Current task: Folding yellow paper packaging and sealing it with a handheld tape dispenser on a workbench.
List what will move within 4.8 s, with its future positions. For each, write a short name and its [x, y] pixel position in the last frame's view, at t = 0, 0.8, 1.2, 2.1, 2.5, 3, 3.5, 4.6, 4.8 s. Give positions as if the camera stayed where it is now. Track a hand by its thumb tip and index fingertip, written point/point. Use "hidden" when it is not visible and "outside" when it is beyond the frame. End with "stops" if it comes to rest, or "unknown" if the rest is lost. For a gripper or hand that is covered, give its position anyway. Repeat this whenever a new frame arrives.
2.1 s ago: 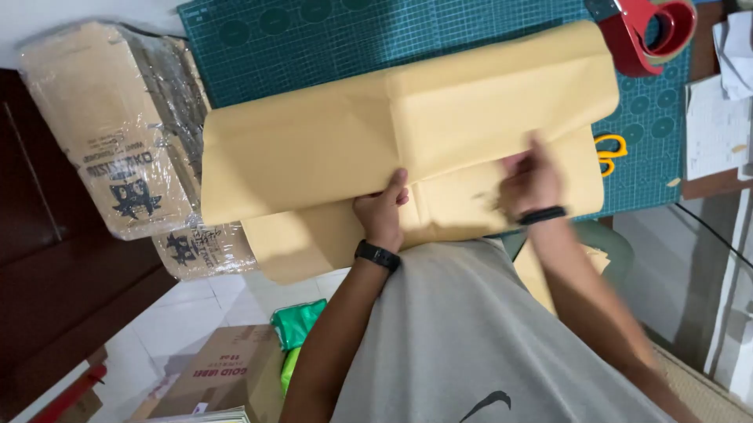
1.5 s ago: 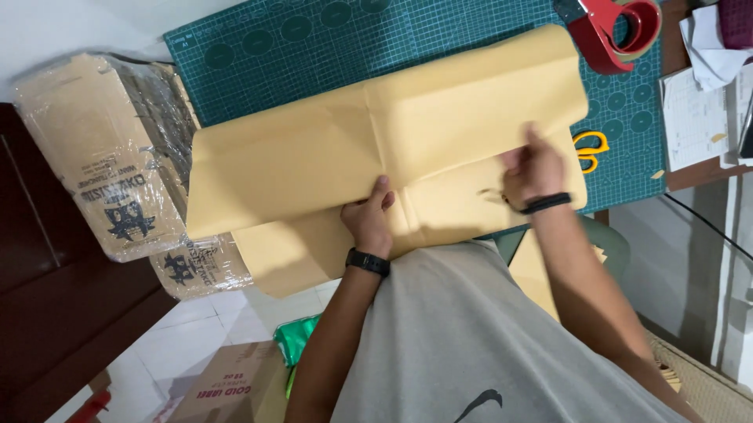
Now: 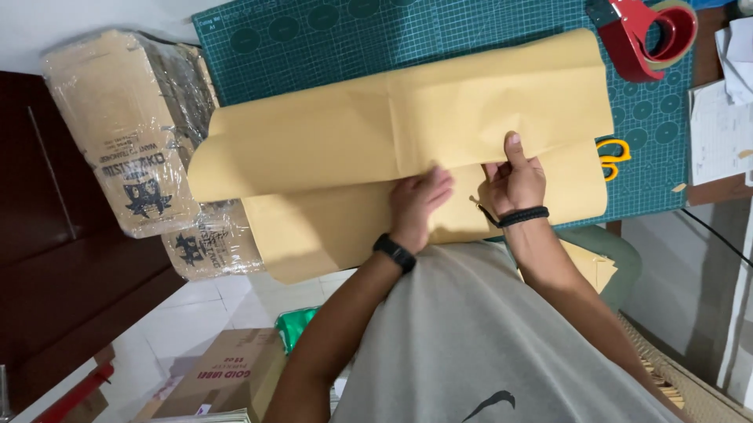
yellow paper-wrapped package: [406, 153] [407, 150] [405, 151] [415, 152] [417, 159] [422, 165] [415, 172] stops
left hand: [444, 165]/[442, 170] [463, 150]/[454, 155] [462, 150]/[454, 157] [432, 167]/[422, 165] [401, 171]/[402, 175] [211, 240]/[231, 235] [394, 180]/[405, 188] [418, 205]/[410, 198] [419, 215]/[411, 194]
right hand: [512, 138]/[512, 143] [584, 132]/[566, 139] [605, 125]/[585, 136] [492, 152]/[493, 173] [476, 159]/[476, 177] [481, 158]/[480, 174] [474, 164]/[472, 179] [428, 192]/[420, 187] [431, 189]/[418, 183]

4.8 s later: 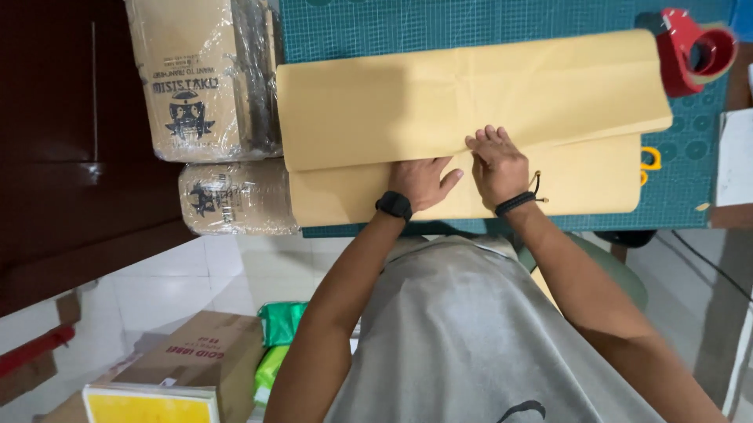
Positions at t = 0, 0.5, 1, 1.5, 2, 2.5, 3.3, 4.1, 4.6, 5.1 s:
yellow paper-wrapped package: [465, 133] [468, 125] [466, 127] [467, 132] [467, 135] [467, 128] [467, 126] [440, 126] [449, 128] [438, 128]
red tape dispenser: [694, 53] [694, 53] [694, 53] [694, 53] [694, 53] [694, 53] [683, 44] [557, 25] [508, 39] [469, 88]
left hand: [462, 171]/[458, 148] [464, 158]/[454, 143] [454, 159]/[447, 150] [456, 160]/[443, 156] [447, 155]/[433, 158] [454, 180]/[464, 157] [448, 179]/[459, 158] [437, 175]/[450, 156] [447, 179]/[456, 158] [436, 171]/[444, 157]
right hand: [476, 149]/[467, 140] [480, 150]/[469, 142] [478, 147]/[471, 145] [477, 149]/[472, 147] [471, 159]/[467, 147] [473, 165]/[466, 145] [681, 62]/[717, 20] [548, 6]/outside [461, 19]/[472, 20] [452, 93]/[462, 75]

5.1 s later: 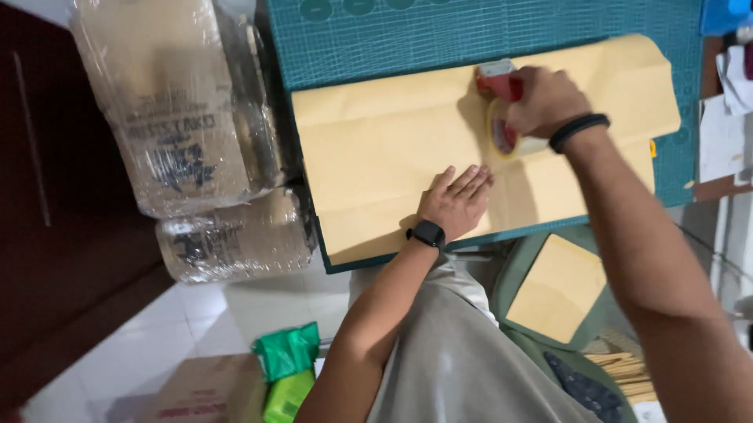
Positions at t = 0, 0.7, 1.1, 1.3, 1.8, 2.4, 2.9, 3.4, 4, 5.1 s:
yellow paper-wrapped package: [482, 150] [506, 159] [501, 153] [505, 151] [504, 161] [510, 165] [505, 149] [489, 147] [496, 133] [555, 119]
red tape dispenser: [506, 106] [529, 212] [523, 211] [524, 209] [520, 246] [513, 250] [530, 308] [526, 165] [526, 160] [713, 120]
left hand: [487, 193]/[492, 179] [494, 213]/[502, 207] [488, 208]/[493, 189] [484, 205]/[493, 186] [483, 203]/[497, 184] [501, 208]/[532, 199] [507, 229]/[538, 192] [496, 231]/[505, 222] [502, 230]/[494, 231] [559, 127]/[560, 88]
right hand: [514, 119]/[512, 97] [523, 222]/[535, 197] [519, 232]/[533, 198] [518, 233]/[533, 199] [515, 271]/[534, 236] [514, 272]/[523, 248] [525, 303]/[528, 288] [521, 181]/[549, 142] [511, 169]/[546, 152] [682, 65]/[661, 77]

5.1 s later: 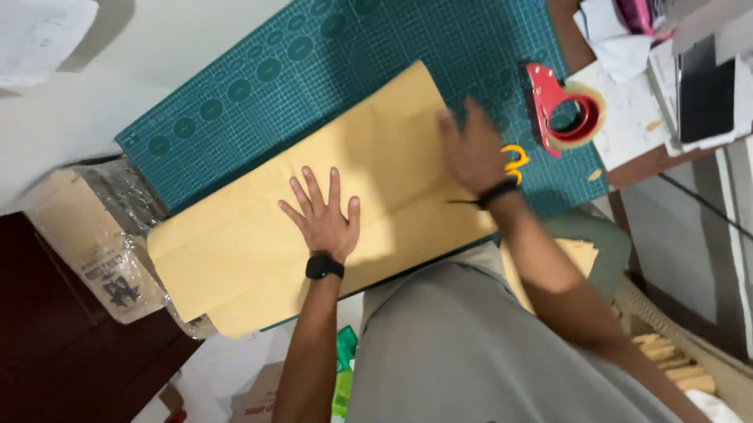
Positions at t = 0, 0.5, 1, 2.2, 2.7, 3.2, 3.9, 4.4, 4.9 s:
yellow paper-wrapped package: [329, 206] [318, 195] [314, 193] [353, 187] [345, 186] [344, 193] [335, 191] [321, 190] [321, 201]
left hand: [356, 199]/[335, 169] [357, 198]/[334, 169] [420, 190]/[419, 170] [439, 213]/[420, 181] [429, 208]/[425, 178] [437, 217]/[425, 188] [433, 203]/[423, 201] [435, 199]/[430, 206] [439, 191]/[428, 209]
right hand: [445, 108]/[464, 103] [408, 123]/[422, 139] [405, 128]/[421, 140] [457, 214]/[461, 209] [431, 187]/[446, 189] [442, 211]/[436, 203] [456, 206]/[450, 196] [414, 122]/[413, 67] [399, 146]/[384, 126]

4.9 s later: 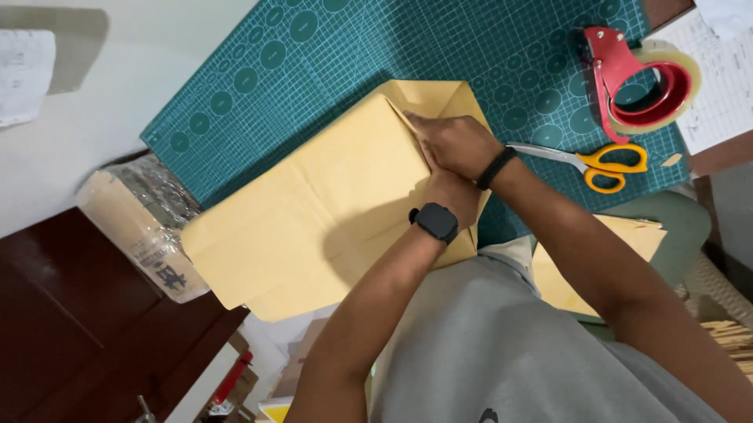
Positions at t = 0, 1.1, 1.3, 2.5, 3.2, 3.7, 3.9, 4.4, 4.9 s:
yellow paper-wrapped package: [341, 206] [341, 206] [340, 203] [338, 210] [348, 214] [344, 212] [344, 209] [338, 218] [334, 221]
yellow-handled scissors: [584, 162] [584, 162] [584, 162] [617, 172] stops
left hand: [474, 188]/[461, 207] [461, 184]/[461, 169] [463, 165]/[459, 147] [453, 193]/[438, 154] [467, 184]/[443, 157] [457, 188]/[444, 174] [457, 161]/[458, 123] [433, 150]/[423, 149] [439, 177]/[434, 161]
right hand: [425, 139]/[408, 117] [417, 115]/[396, 87] [436, 127]/[411, 106] [552, 184]/[556, 158] [480, 176]/[483, 172] [467, 191]/[472, 191] [464, 198]/[465, 195] [455, 210]/[451, 204] [458, 228]/[452, 211]

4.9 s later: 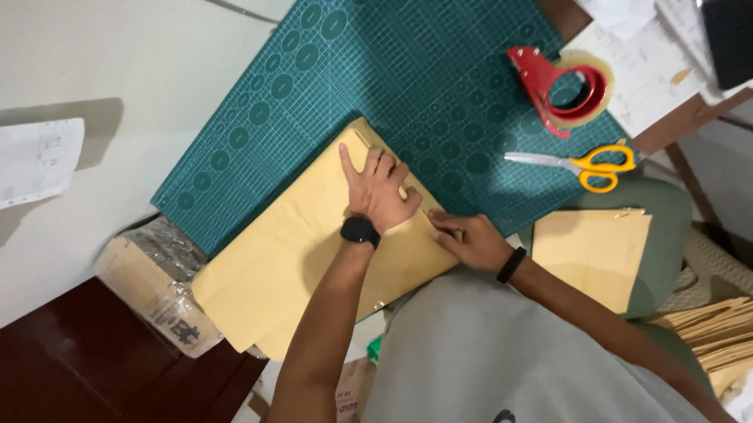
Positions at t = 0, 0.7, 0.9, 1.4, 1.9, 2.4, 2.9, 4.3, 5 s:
yellow paper-wrapped package: [324, 241] [312, 227] [308, 224] [283, 213] [270, 231] [288, 219] [333, 212] [351, 242] [343, 230]
red tape dispenser: [565, 89] [565, 89] [560, 87] [404, 73] [366, 67] [408, 121] [473, 211] [477, 307] [489, 210]
left hand: [411, 188]/[404, 174] [419, 192]/[406, 192] [413, 197]/[404, 193] [404, 182]/[402, 185] [402, 185]/[392, 190] [401, 182]/[397, 191] [415, 192]/[403, 186] [460, 282]/[447, 268] [441, 182]/[445, 189]
right hand: [436, 230]/[429, 216] [500, 142]/[520, 131] [526, 113]/[558, 87] [403, 73]/[385, 50] [347, 82]/[339, 90] [398, 113]/[381, 99] [469, 209]/[450, 186] [468, 305]/[453, 289] [489, 237]/[493, 197]

